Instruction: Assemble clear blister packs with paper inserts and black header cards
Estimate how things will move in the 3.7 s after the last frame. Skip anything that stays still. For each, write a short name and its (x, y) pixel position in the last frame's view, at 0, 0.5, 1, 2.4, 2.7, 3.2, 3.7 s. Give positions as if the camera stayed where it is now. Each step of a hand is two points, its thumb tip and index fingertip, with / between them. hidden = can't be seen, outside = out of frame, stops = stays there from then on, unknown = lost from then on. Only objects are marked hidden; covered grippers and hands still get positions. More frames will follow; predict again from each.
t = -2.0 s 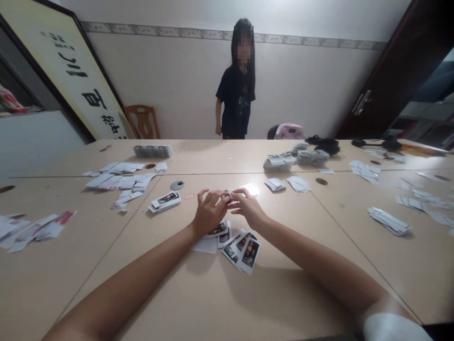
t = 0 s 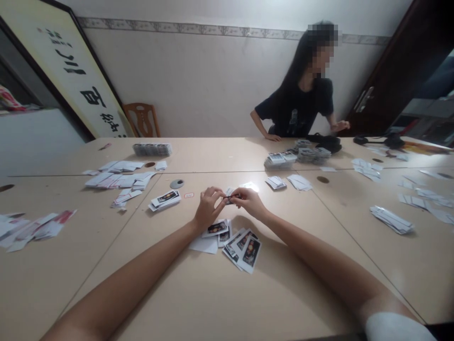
clear blister pack with paper insert: (229, 194) (231, 194) (231, 194) (238, 189) stops
small black header card: (228, 200) (247, 179) (257, 174) (249, 175) (246, 179) hidden hidden
left hand: (225, 198)/(227, 198) (221, 198)/(224, 187) (220, 199)/(222, 189) (232, 188)/(231, 183) (232, 189)/(231, 187) (234, 193)/(232, 186) (232, 193)/(231, 187)
right hand: (230, 198)/(231, 198) (251, 181)/(251, 179) (245, 192)/(255, 169) (238, 199)/(251, 171) (240, 195)/(243, 175) (238, 199)/(244, 176) (238, 199)/(242, 178)

